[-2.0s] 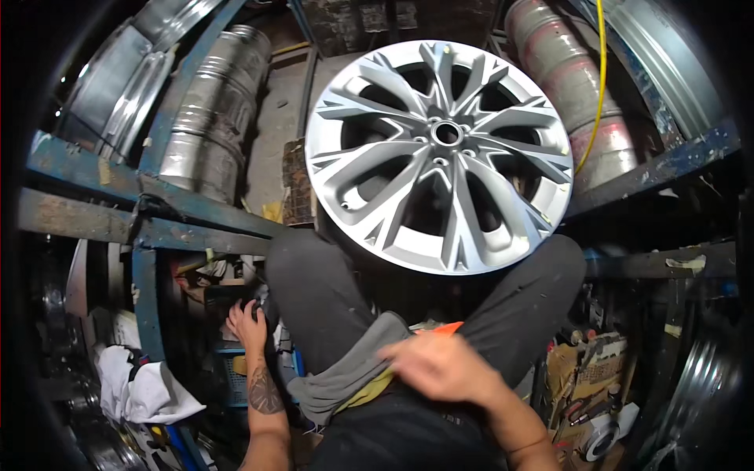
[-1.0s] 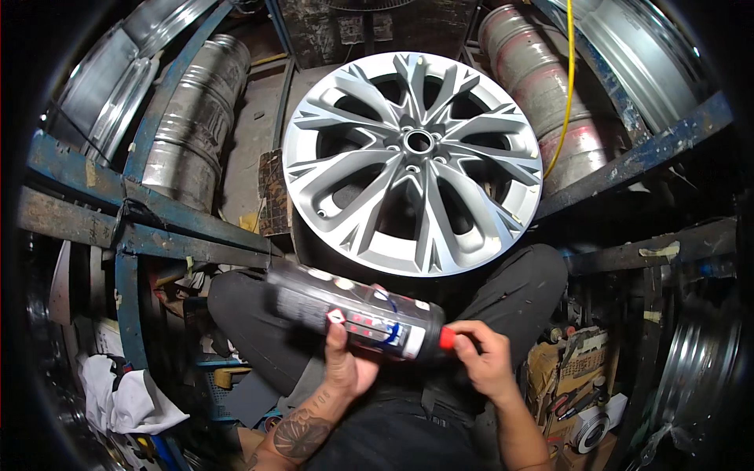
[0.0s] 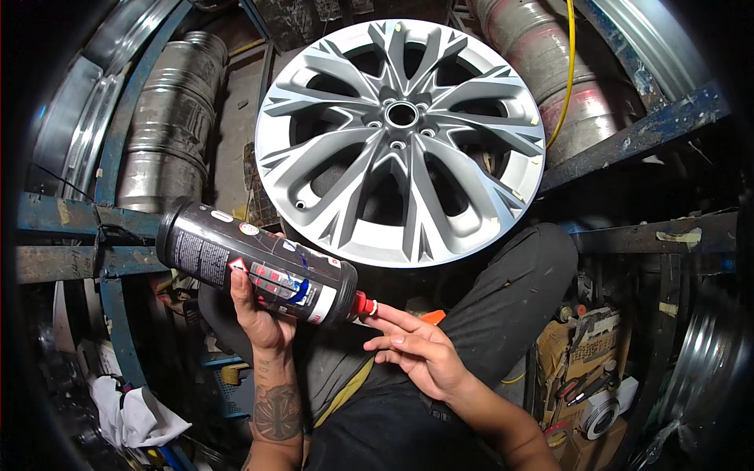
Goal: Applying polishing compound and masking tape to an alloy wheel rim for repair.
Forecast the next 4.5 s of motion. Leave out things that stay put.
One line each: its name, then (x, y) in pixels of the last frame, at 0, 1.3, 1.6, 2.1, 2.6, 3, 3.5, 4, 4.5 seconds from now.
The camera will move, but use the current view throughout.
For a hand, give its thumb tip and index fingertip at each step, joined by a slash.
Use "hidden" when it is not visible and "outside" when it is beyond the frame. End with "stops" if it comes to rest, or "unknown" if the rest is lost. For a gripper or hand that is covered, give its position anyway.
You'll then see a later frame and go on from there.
black polishing compound bottle with red cap: (262, 266) (239, 253) (232, 254) (224, 257) (233, 272) (245, 270) (247, 272) (295, 285) (361, 304)
left hand: (231, 272)/(262, 234) (212, 273)/(254, 236) (207, 275)/(251, 237) (205, 271)/(241, 239) (209, 276)/(251, 245) (220, 273)/(260, 247) (222, 270)/(264, 249) (272, 263)/(297, 259) (346, 278)/(360, 289)
right hand: (394, 337)/(373, 307) (435, 261)/(436, 225) (408, 303)/(401, 266) (354, 316)/(332, 293) (293, 195)/(278, 172) (275, 165)/(267, 143) (272, 172)/(265, 149) (478, 284)/(503, 242) (490, 350)/(495, 344)

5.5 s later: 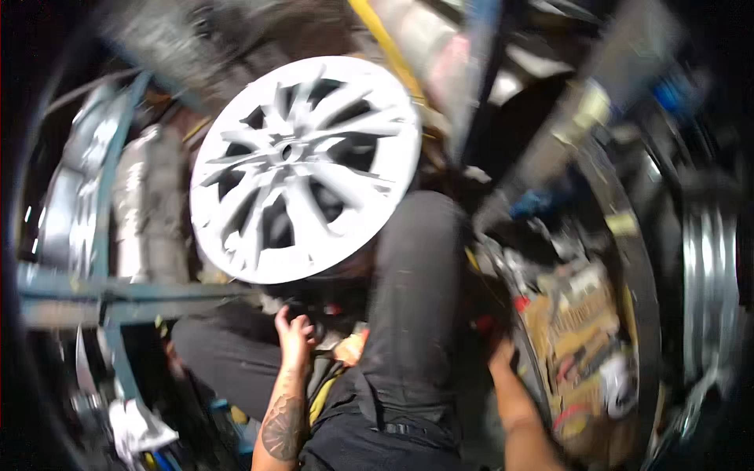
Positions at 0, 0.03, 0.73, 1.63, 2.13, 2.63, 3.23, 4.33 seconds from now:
black polishing compound bottle with red cap: (304, 323) (332, 308) stops
red pneumatic mini polisher: (484, 326) (484, 327) (496, 346) (427, 355) (363, 239) (338, 232) (336, 247) (332, 249)
left hand: (299, 319)/(286, 308) (304, 318)/(290, 307) (431, 388)/(442, 343) (408, 381)/(406, 339) (322, 314)/(337, 262) (303, 318)/(323, 255) (307, 343)/(332, 274) (336, 349)/(325, 271)
right hand: (482, 337)/(487, 328) (487, 337)/(495, 330) (478, 359)/(519, 338) (481, 380)/(494, 345) (345, 275)/(369, 247) (329, 262)/(342, 230) (325, 277)/(336, 244) (318, 277)/(339, 243)

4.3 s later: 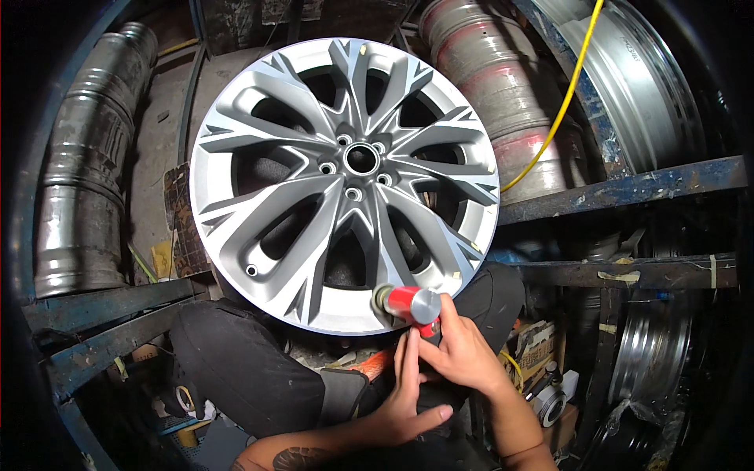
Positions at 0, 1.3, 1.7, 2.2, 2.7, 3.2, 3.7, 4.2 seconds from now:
red pneumatic mini polisher: (410, 305) (213, 168) (200, 176) (210, 187) (197, 179) (206, 164) (210, 176) (210, 183)
left hand: (448, 408)/(407, 329) (266, 284)/(235, 223) (257, 282)/(240, 217) (304, 309)/(258, 231) (290, 298)/(252, 222) (295, 325)/(254, 225) (307, 336)/(273, 228) (283, 340)/(256, 231)
right hand: (413, 340)/(432, 306) (228, 196)/(235, 159) (222, 203)/(221, 165) (235, 217)/(227, 169) (218, 202)/(209, 163) (230, 192)/(222, 147) (236, 202)/(225, 158) (237, 204)/(227, 162)

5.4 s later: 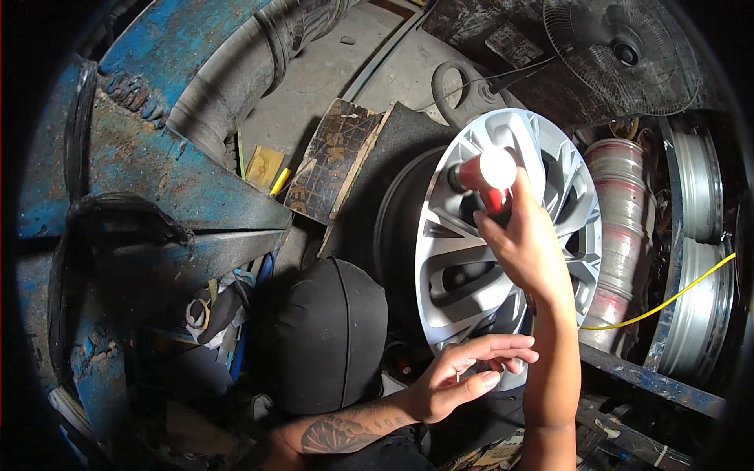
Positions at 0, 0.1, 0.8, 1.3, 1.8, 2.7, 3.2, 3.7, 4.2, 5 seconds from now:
gray and yellow microfiber cloth: hidden hidden (392, 439) (337, 411) (465, 452) (475, 361) (483, 389) (459, 384) (437, 321) (439, 251)
red pneumatic mini polisher: (484, 174) (488, 194) (575, 439) hidden hidden hidden hidden hidden hidden hidden
left hand: (497, 379)/(527, 340) (496, 379)/(527, 339) (495, 428)/(492, 433) (363, 412)/(357, 386) (477, 467)/(477, 453) (530, 186)/(535, 170) (537, 206)/(538, 173) (491, 234)/(495, 196) (328, 99)/(357, 77) (443, 118)/(458, 117)
right hand: (483, 218)/(504, 180) (488, 236)/(511, 193) (548, 444)/(560, 426) (444, 424)/(447, 418) (502, 455)/(512, 435) (457, 352)/(462, 338) (461, 381)/(464, 362) (448, 383)/(458, 367) (395, 324)/(391, 298) (425, 226)/(427, 187)

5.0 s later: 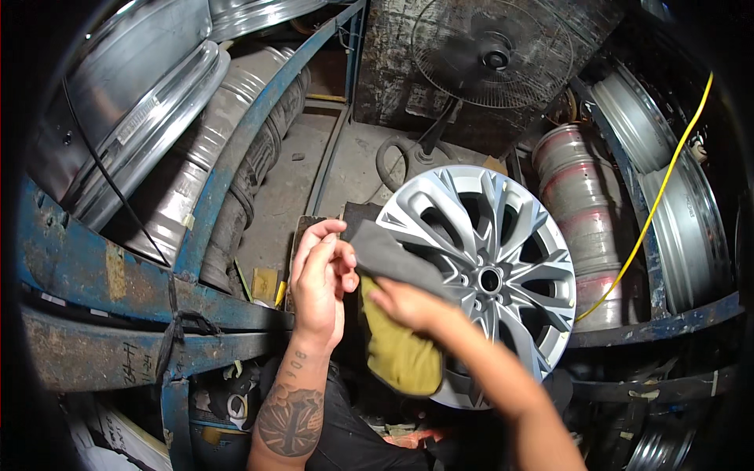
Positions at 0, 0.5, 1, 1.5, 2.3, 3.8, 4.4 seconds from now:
gray and yellow microfiber cloth: (398, 312) (407, 302) (412, 311) (453, 307) (380, 312) (472, 369) outside
left hand: (325, 235)/(339, 226) (333, 233)/(349, 229) (338, 213)/(353, 207) (297, 232)/(313, 226) (290, 198)/(301, 192) (325, 460)/(332, 464) (230, 414)/(225, 412)
right hand: (376, 297)/(370, 269) (407, 270)/(406, 269) (342, 285)/(385, 299) (467, 285)/(471, 296) (347, 346)/(347, 310) (475, 386)/(480, 385) outside

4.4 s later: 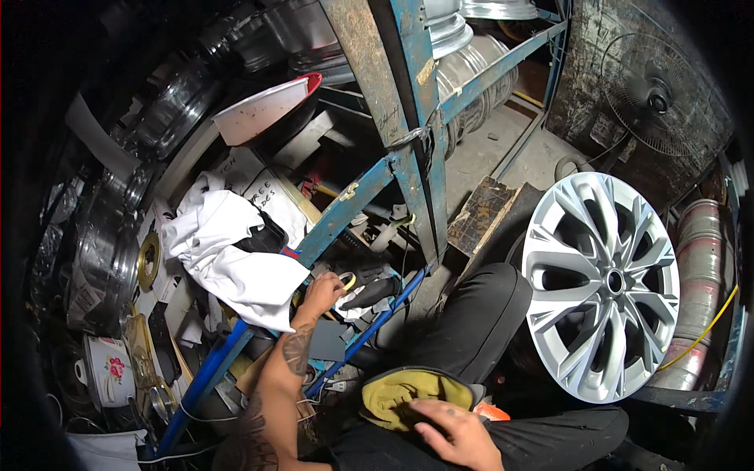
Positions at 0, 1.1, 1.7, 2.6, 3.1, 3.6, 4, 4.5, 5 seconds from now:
gray and yellow microfiber cloth: (412, 397) (505, 391) stops
roll of masking tape: (345, 281) (558, 378) (572, 387) (575, 412) (554, 419) (553, 429) (536, 433) (515, 435) (536, 420)
left hand: (344, 291)/(341, 287) (543, 380)/(562, 333) (543, 386)/(548, 358) (543, 410)/(555, 398) (533, 416)/(550, 408) (525, 416)/(541, 414) (533, 422)/(541, 422) (521, 426)/(525, 426) (524, 391)/(519, 395)
right hand: (421, 430)/(419, 406) (554, 400)/(561, 372) (560, 408)/(572, 364) (567, 418)/(573, 403) (527, 434)/(547, 422) (528, 433)/(542, 420) (528, 442)/(540, 434) (516, 449)/(526, 440) (525, 434)/(542, 419)

